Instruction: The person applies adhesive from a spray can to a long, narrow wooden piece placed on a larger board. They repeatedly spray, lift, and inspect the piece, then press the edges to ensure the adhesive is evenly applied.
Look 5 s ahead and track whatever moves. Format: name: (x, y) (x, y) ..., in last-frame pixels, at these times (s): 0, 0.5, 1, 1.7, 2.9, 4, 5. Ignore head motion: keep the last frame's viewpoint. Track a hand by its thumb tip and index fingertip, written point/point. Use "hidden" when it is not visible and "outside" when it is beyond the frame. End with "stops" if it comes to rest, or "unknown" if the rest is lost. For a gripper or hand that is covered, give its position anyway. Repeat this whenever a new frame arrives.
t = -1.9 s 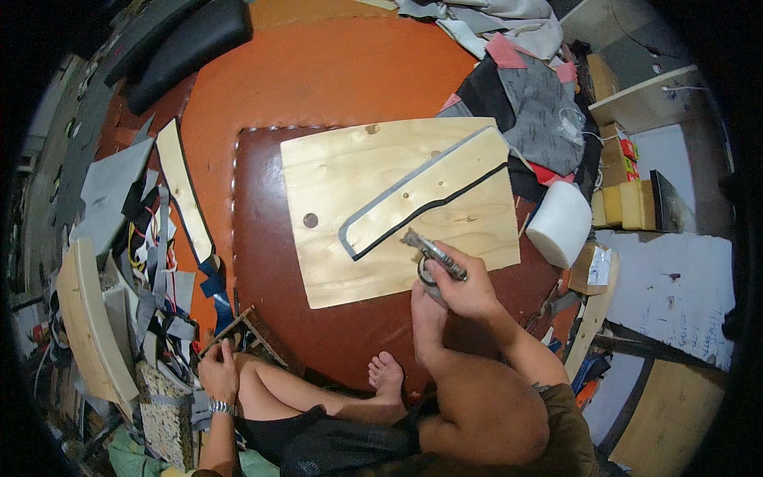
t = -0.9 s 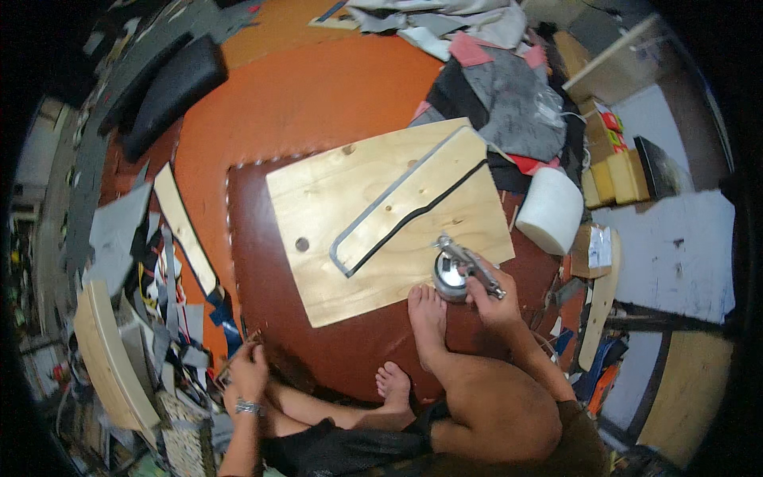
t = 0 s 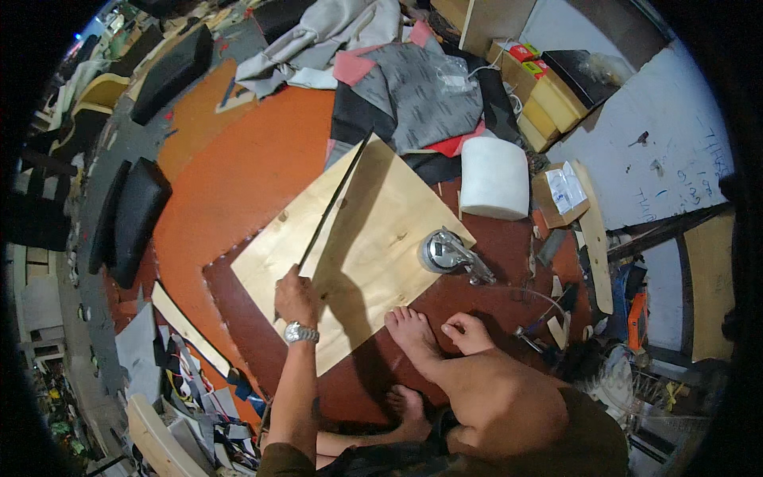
long narrow wooden piece with black fabric edging: (334, 209) (243, 333) outside outside outside outside outside
left hand: (301, 283)/(296, 272) (215, 438)/(204, 434) outside outside outside outside outside
right hand: (442, 326)/(446, 323) (264, 347)/(274, 350) outside outside outside outside outside

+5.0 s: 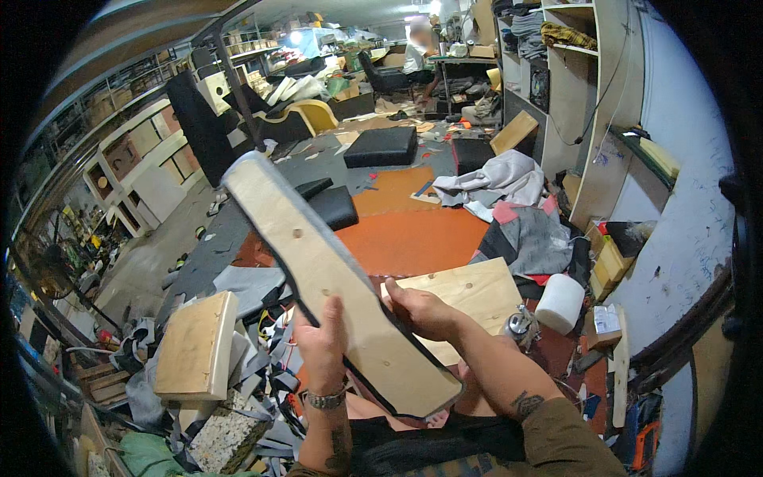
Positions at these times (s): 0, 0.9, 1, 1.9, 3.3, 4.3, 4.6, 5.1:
long narrow wooden piece with black fabric edging: (329, 286) (318, 275) (330, 269) (363, 277) (366, 307) (286, 287) (310, 311) (294, 335)
left hand: (331, 297)/(322, 286) (336, 300)/(325, 289) (346, 301)/(333, 290) (363, 287)/(357, 289) (362, 293)/(355, 287) (322, 312)/(318, 298) (272, 322)/(286, 304) (259, 346)/(271, 330)
right hand: (386, 280)/(383, 317) (381, 312)/(391, 324) (381, 311)/(391, 326) (379, 278)/(390, 285) (377, 301)/(393, 305) (436, 244)/(421, 264) (385, 317)/(374, 316) (383, 324)/(362, 341)

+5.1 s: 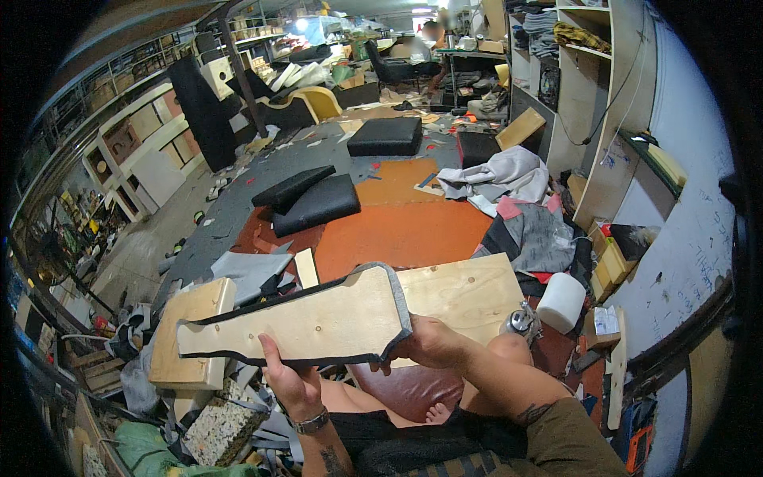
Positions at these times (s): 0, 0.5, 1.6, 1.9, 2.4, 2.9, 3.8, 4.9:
long narrow wooden piece with black fabric edging: (298, 327) (259, 330) (270, 334) (266, 333) (260, 332) (272, 330) (286, 301) (389, 271)
left hand: (260, 337)/(272, 321) (282, 337)/(284, 321) (286, 338)/(284, 322) (289, 337)/(286, 323) (298, 335)/(298, 325) (294, 334)/(294, 321) (322, 337)/(309, 326) (398, 365)/(390, 346)
right hand: (392, 318)/(369, 334) (370, 331)/(383, 353) (366, 362)/(375, 374) (365, 362)/(368, 370) (353, 381)/(350, 357) (366, 379)/(368, 385) (375, 359)/(386, 369) (414, 257)/(405, 280)

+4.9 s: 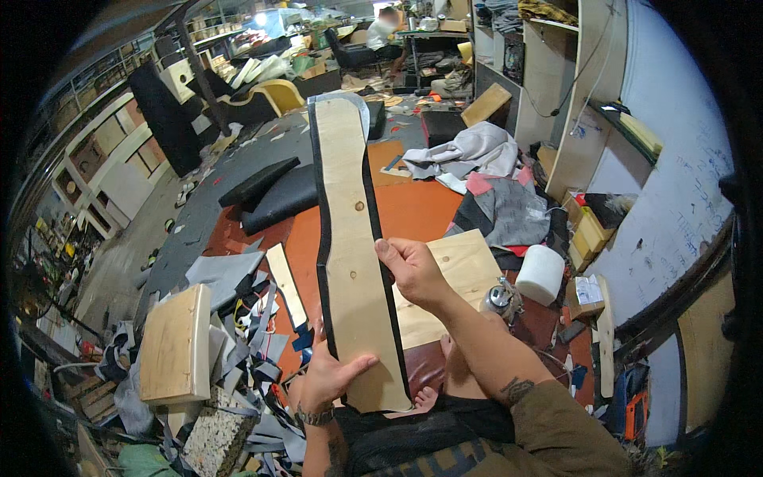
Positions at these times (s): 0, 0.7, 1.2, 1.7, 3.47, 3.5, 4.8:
long narrow wooden piece with black fabric edging: (354, 260) (281, 260) (267, 315) (250, 337) (240, 339) (238, 339) (232, 335)
left hand: (375, 356)/(365, 337) (315, 306)/(323, 298) (287, 324)/(297, 311) (280, 352)/(284, 336) (263, 350)/(269, 333) (263, 350)/(269, 333) (259, 352)/(259, 336)
right hand: (378, 243)/(372, 267) (369, 269)/(367, 298) (362, 283)/(327, 301) (360, 287)/(318, 321) (345, 330)/(324, 309) (345, 332)/(323, 308) (348, 329)/(326, 344)

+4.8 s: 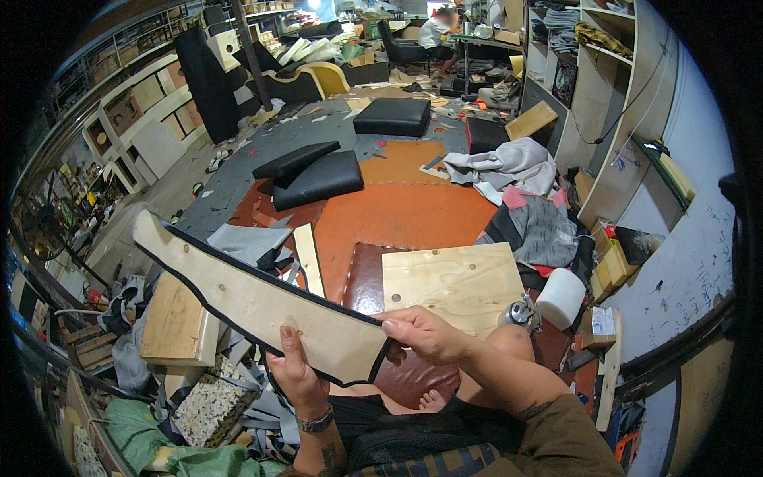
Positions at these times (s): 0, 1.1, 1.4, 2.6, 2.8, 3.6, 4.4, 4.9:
long narrow wooden piece with black fabric edging: (260, 308) (257, 304) (252, 293) (421, 329) (423, 326) (378, 324) (341, 382) (331, 385)
left hand: (285, 329)/(286, 313) (278, 323)/(281, 313) (283, 321)/(287, 314) (411, 283)/(407, 270) (417, 276)/(412, 264) (387, 266)/(378, 263) (369, 362)/(365, 350) (367, 369)/(362, 357)
right hand: (384, 319)/(356, 331) (374, 341)/(352, 334) (373, 343)/(358, 350) (449, 261)/(424, 278) (441, 260)/(437, 272) (405, 290)/(409, 294) (405, 335)/(384, 350) (404, 332)/(396, 358)

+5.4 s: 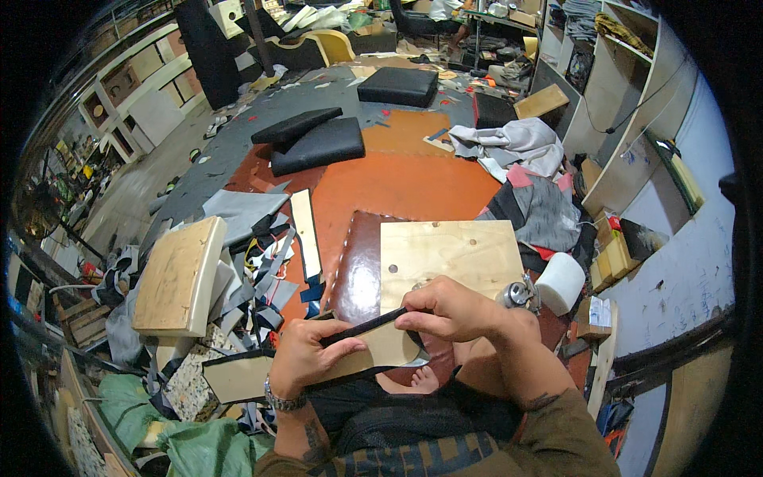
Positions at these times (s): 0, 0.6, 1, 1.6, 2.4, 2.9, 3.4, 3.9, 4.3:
long narrow wooden piece with black fabric edging: (316, 361) (321, 361) (321, 358) (337, 360) (344, 334) (368, 302) (359, 303) (410, 307) (408, 309)
left hand: (363, 342)/(354, 332) (365, 339)/(354, 330) (361, 334)/(352, 327) (395, 320)/(390, 313) (364, 326)/(354, 305) (378, 259)/(367, 252) (375, 269)/(367, 259) (425, 286)/(413, 272) (427, 287)/(416, 265)
right hand: (400, 328)/(416, 324) (390, 312)/(414, 317) (395, 316)/(409, 318) (405, 323)/(397, 317) (441, 251)/(425, 265) (420, 239)/(384, 271) (443, 223)/(394, 229) (490, 205)/(415, 201) (486, 211)/(413, 207)

